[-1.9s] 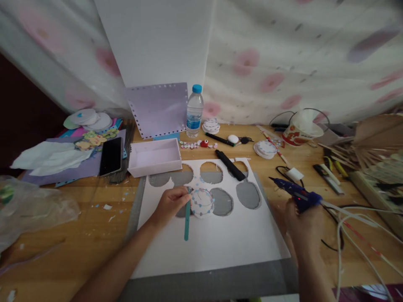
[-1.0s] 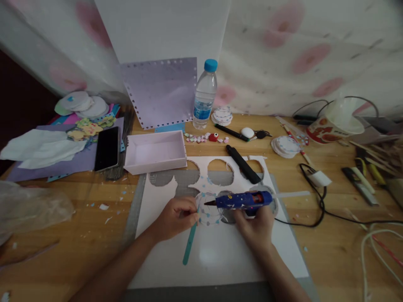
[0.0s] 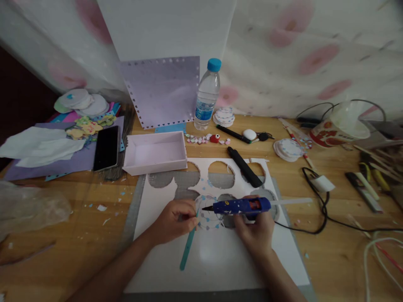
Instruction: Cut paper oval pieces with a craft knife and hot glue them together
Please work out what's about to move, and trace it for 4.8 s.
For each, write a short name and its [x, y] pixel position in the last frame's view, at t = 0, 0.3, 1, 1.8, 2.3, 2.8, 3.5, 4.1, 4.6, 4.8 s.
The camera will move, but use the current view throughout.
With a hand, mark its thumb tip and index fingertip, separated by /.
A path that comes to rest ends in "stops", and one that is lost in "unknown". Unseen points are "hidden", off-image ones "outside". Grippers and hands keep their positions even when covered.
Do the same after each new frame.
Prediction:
blue hot glue gun: [244, 206] [243, 208] [243, 208] [241, 211] [279, 213] [314, 215] stops
teal tweezers: [190, 242] [189, 243] [189, 243] [189, 244] [188, 242] [189, 273] [241, 265] [259, 246] [249, 247] [250, 244]
round white paper craft with blue and pink dots: [207, 213] [207, 213] [207, 213] [207, 213] [207, 213] [207, 213] [207, 213] [212, 213] [201, 221] [197, 207]
left hand: [197, 220]/[191, 233] [197, 220]/[191, 233] [197, 221]/[190, 232] [198, 220]/[191, 231] [197, 217]/[193, 228] [195, 232]/[194, 251] [208, 224]/[205, 233] [207, 220]/[208, 211] [197, 217]/[199, 216] [190, 210]/[199, 201]

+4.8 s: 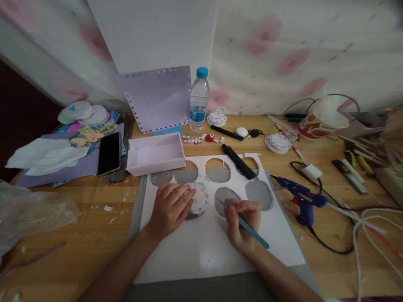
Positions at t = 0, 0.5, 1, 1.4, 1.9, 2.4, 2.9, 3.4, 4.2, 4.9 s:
teal tweezers: [244, 223] [236, 225] [230, 229] [226, 232] [225, 231] [239, 219] [232, 201] [232, 196] [225, 187] [222, 187]
left hand: [190, 201]/[198, 192] [196, 205]/[202, 198] [195, 203]/[201, 198] [196, 203]/[200, 197] [196, 203]/[200, 197] [193, 208]/[202, 198] [186, 201]/[193, 191] [198, 219]/[203, 196] [190, 207]/[193, 187] [191, 175]/[194, 175]
right hand: [232, 208]/[238, 213] [223, 211]/[229, 215] [216, 215]/[220, 218] [215, 217]/[217, 227] [214, 217]/[216, 225] [227, 206]/[231, 208] [223, 192]/[220, 194] [222, 190]/[223, 188] [216, 185]/[220, 189] [216, 187]/[219, 191]

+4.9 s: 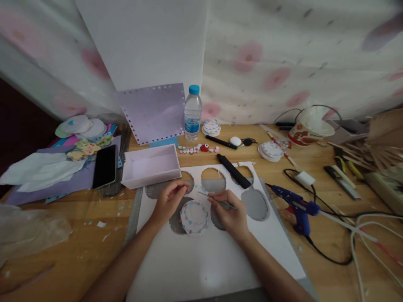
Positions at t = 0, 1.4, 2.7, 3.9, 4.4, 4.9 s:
blue hot glue gun: [298, 205] [298, 205] [298, 205] [307, 203] [244, 207] [227, 205]
teal tweezers: [217, 199] [223, 204] [238, 227] [183, 242] [182, 245] [185, 255]
round white paper craft with blue and pink dots: [194, 217] [194, 217] [194, 204] stops
left hand: [187, 187]/[190, 187] [195, 197]/[199, 199] [185, 207]/[191, 215] [190, 222]/[183, 237] [190, 228]/[177, 234] [194, 245]/[182, 242]
right hand: [212, 199]/[215, 203] [213, 201]/[221, 204] [226, 218]/[231, 228] [284, 205]/[297, 209] [233, 210]/[241, 214] [216, 222]/[221, 214]

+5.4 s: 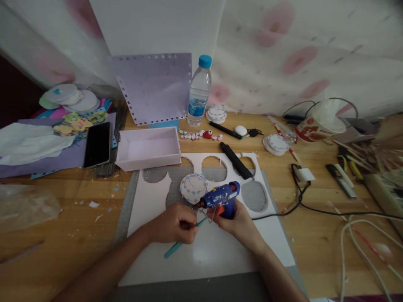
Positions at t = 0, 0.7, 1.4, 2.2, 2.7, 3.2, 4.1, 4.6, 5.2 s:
blue hot glue gun: [222, 196] [245, 191] [238, 198] [239, 200] [239, 200] [242, 200] [306, 205] stops
teal tweezers: [183, 240] [178, 238] [177, 232] [177, 232] [177, 232] [176, 234] [184, 242] [219, 244] [240, 205]
round white paper craft with blue and pink dots: [193, 188] [193, 188] [193, 188] [193, 188] [193, 188] [193, 188] [193, 188] [193, 188] [188, 197]
left hand: [191, 233]/[181, 231] [186, 224]/[174, 228] [185, 216]/[175, 228] [186, 216]/[176, 229] [187, 217]/[174, 228] [184, 217]/[174, 229] [190, 218]/[189, 237] [203, 210]/[198, 230] [197, 204]/[200, 184]
right hand: [210, 211]/[216, 205] [226, 203]/[234, 200] [232, 204]/[235, 203] [233, 205]/[236, 200] [232, 205]/[236, 197] [237, 201]/[244, 197] [289, 238]/[305, 248] [212, 225]/[215, 244] [240, 197]/[245, 207]

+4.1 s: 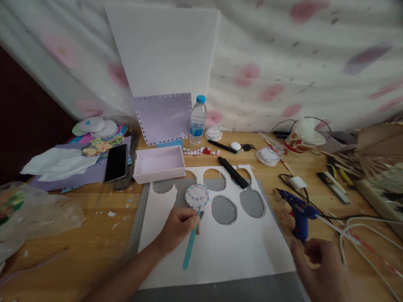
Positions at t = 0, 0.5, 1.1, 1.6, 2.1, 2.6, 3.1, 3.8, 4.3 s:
teal tweezers: [192, 239] [221, 238] [237, 206] [228, 216] [226, 215] [225, 215] [228, 217] [238, 200] [238, 197]
round white paper craft with blue and pink dots: [197, 196] [197, 196] [194, 203] [193, 208] [193, 208] [193, 208] [193, 209] [197, 213] [196, 213]
left hand: [196, 219]/[196, 235] [206, 210]/[203, 227] [202, 208]/[203, 191] [202, 217]/[197, 198] [202, 216]/[198, 198] unknown
right hand: [287, 239]/[303, 248] [214, 223]/[218, 238] [236, 199]/[241, 208] [223, 206]/[230, 215] [221, 207]/[227, 214] [221, 208]/[227, 216] [223, 208]/[230, 216] [234, 193]/[237, 196] [231, 191]/[232, 194]

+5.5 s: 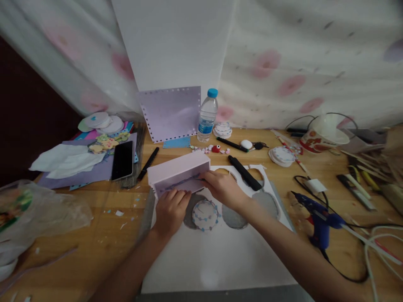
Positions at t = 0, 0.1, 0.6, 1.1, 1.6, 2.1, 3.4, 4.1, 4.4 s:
teal tweezers: [206, 179] [206, 179] [204, 180] [218, 180] [237, 191] stops
shallow pale pink box: [179, 174] [179, 175] [179, 175] [179, 173] [171, 162] stops
left hand: [187, 195]/[192, 193] [187, 195]/[192, 193] [187, 195]/[192, 194] [185, 194]/[191, 193] [176, 176]/[182, 173] [208, 182]/[212, 181] [212, 186]/[214, 187] [213, 190]/[213, 191] [212, 187]/[212, 189]
right hand: [204, 182]/[198, 182] [203, 182]/[198, 182] [204, 182]/[199, 185] [212, 180]/[206, 180] [235, 188]/[235, 190] stops

